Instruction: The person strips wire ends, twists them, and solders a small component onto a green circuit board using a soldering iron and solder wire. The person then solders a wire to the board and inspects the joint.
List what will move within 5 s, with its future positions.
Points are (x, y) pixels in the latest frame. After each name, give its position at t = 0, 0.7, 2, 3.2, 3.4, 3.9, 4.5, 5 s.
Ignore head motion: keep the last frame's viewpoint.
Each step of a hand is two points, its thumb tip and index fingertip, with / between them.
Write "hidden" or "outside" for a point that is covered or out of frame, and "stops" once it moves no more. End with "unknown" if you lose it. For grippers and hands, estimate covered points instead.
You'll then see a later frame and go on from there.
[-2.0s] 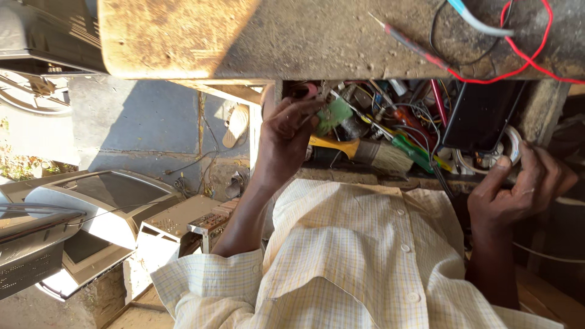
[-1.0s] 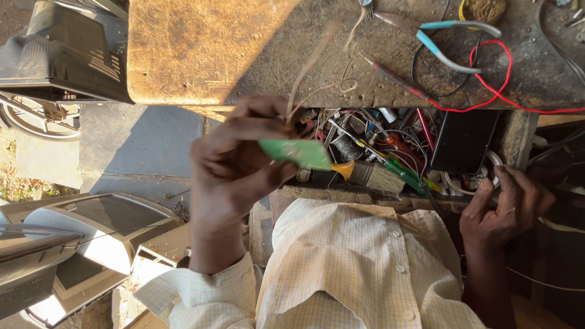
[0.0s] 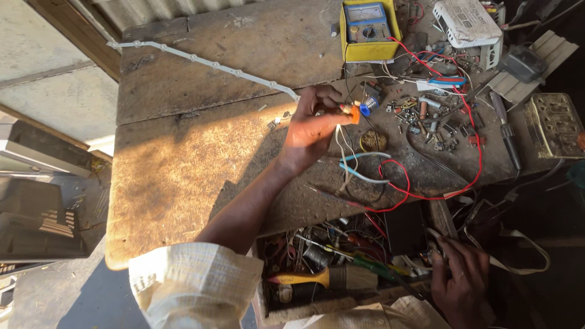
small green circuit board with wires: (349, 114) (358, 124) (354, 116) (357, 122) stops
left hand: (343, 120)/(352, 118) (348, 134)/(354, 128) (347, 123)/(349, 118) (347, 131)/(347, 112) (345, 129)/(348, 113) (347, 133)/(348, 113) (343, 132)/(348, 112) (343, 134)/(342, 111)
right hand: (438, 252)/(442, 239) (398, 175)/(412, 149) (390, 110)/(395, 94) (357, 130)/(361, 116) (358, 130)/(362, 116) (357, 132)/(361, 119) stops

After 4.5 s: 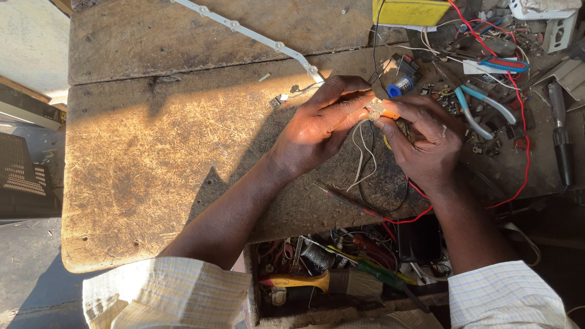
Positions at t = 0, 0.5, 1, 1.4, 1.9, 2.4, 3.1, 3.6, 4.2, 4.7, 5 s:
left hand: (365, 121)/(378, 97) (365, 123)/(369, 94) (364, 118)/(371, 91) (365, 114)/(376, 95) (367, 113)/(371, 91) (362, 115)/(365, 96) (359, 115)/(360, 101) (360, 115)/(361, 106) (360, 113)/(360, 102) (359, 108)/(354, 100) (360, 110)/(352, 100)
right hand: (379, 120)/(388, 104) (377, 122)/(384, 105) (379, 122)/(387, 103) (385, 117)/(387, 101) (382, 118)/(394, 106) (379, 122)/(376, 123) (371, 132)/(367, 132) (376, 126)/(373, 128) (375, 127)/(374, 129) (379, 123)/(386, 121) (379, 123)/(385, 121)

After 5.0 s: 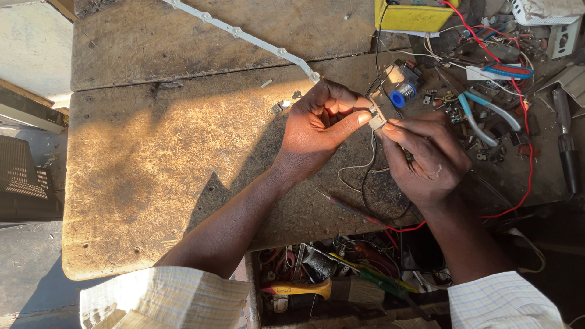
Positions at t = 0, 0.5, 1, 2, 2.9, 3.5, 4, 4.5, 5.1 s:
small green circuit board with wires: (378, 113) (375, 115) (376, 115) (352, 121) (373, 138) (373, 134) (373, 132) stops
soldering iron with black handle: (566, 141) (566, 141) (566, 141) (566, 141) (584, 142) outside (482, 162) (475, 161) (468, 163)
left hand: (362, 116)/(354, 106) (362, 116)/(356, 107) (365, 116)/(355, 109) (337, 115)/(324, 101) (366, 126)/(373, 115) (367, 126)/(373, 114) (365, 124)/(372, 109) (366, 124)/(375, 109) (363, 120)/(376, 109)
right hand: (381, 129)/(388, 127) (377, 133)/(387, 129) (380, 129)/(386, 127) (416, 130)/(461, 106) (583, 177)/outside outside (512, 171)/(505, 174) (505, 170)/(496, 168) (490, 173)/(484, 165)

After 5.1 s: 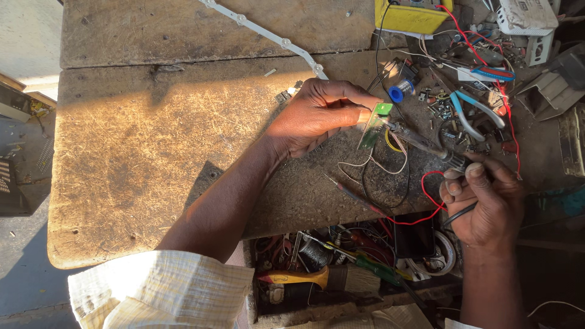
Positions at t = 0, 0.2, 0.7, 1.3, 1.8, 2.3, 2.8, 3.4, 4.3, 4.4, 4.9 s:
left hand: (362, 114)/(375, 104) (363, 115)/(376, 103) (364, 115)/(376, 104) (360, 114)/(369, 107) (363, 114)/(372, 108) (363, 114)/(372, 108) (365, 116)/(372, 108) (364, 116)/(372, 108) (364, 120)/(371, 111) (363, 122)/(373, 112) (358, 121)/(363, 120)
right hand: (475, 169)/(470, 161) (472, 171)/(466, 161) (466, 172)/(463, 162) (466, 170)/(461, 163) (471, 172)/(467, 165) (470, 174)/(467, 167) (468, 173)/(466, 166) (468, 173)/(469, 166) (477, 174)/(480, 167) (477, 174)/(479, 168) (471, 170)/(473, 166)

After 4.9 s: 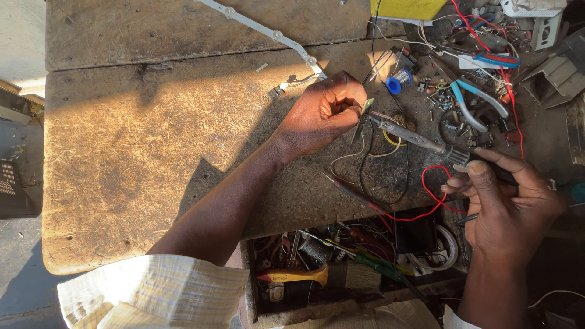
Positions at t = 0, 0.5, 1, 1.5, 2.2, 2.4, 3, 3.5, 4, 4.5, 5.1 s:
small green circuit board with wires: (363, 119) (358, 115) (361, 108) (362, 101) (364, 100) (368, 99) (372, 113) (370, 118) (391, 106) (400, 103) (364, 129)
soldering iron with black handle: (456, 156) (446, 153) (443, 152) (450, 155) (571, 140) (556, 130) (550, 129) stops
tiny dark electronic component: hidden hidden hidden hidden hidden hidden hidden (368, 106) (361, 88) (368, 105) (372, 112)
left hand: (356, 114)/(361, 113) (349, 105)/(356, 102) (355, 96)/(363, 85) (359, 106)/(361, 76) (345, 102)/(355, 88) (349, 107)/(359, 87) (363, 114)/(370, 92) (365, 112)/(366, 97) (351, 95)/(353, 87) (357, 110)/(363, 97) (365, 117)/(365, 99)
right hand: (473, 162)/(476, 158) (462, 159)/(465, 152) (463, 159)/(462, 154) (473, 164)/(472, 157) (576, 156)/outside (548, 153)/(567, 145) (356, 142)/(390, 85) (352, 136)/(381, 91) (366, 128)/(401, 86) (374, 123)/(413, 82) (374, 120)/(385, 93)

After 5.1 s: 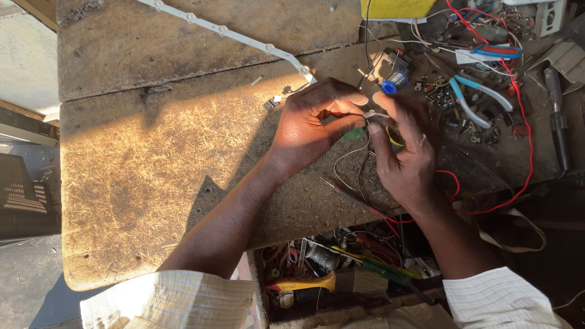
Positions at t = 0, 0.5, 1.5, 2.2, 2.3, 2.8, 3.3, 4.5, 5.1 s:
left hand: (362, 121)/(361, 103) (362, 124)/(367, 107) (361, 120)/(366, 106) (363, 125)/(364, 115) (364, 126)/(365, 116) (363, 129)/(365, 118) (360, 126)/(363, 117) (365, 127)/(367, 110) (365, 125)/(367, 108)
right hand: (372, 123)/(379, 96) (375, 123)/(379, 112) (372, 125)/(378, 116) (378, 122)/(384, 115) (379, 122)/(386, 112) (379, 124)/(384, 116) (376, 125)/(381, 120) (376, 128)/(382, 123) (374, 126)/(379, 117)

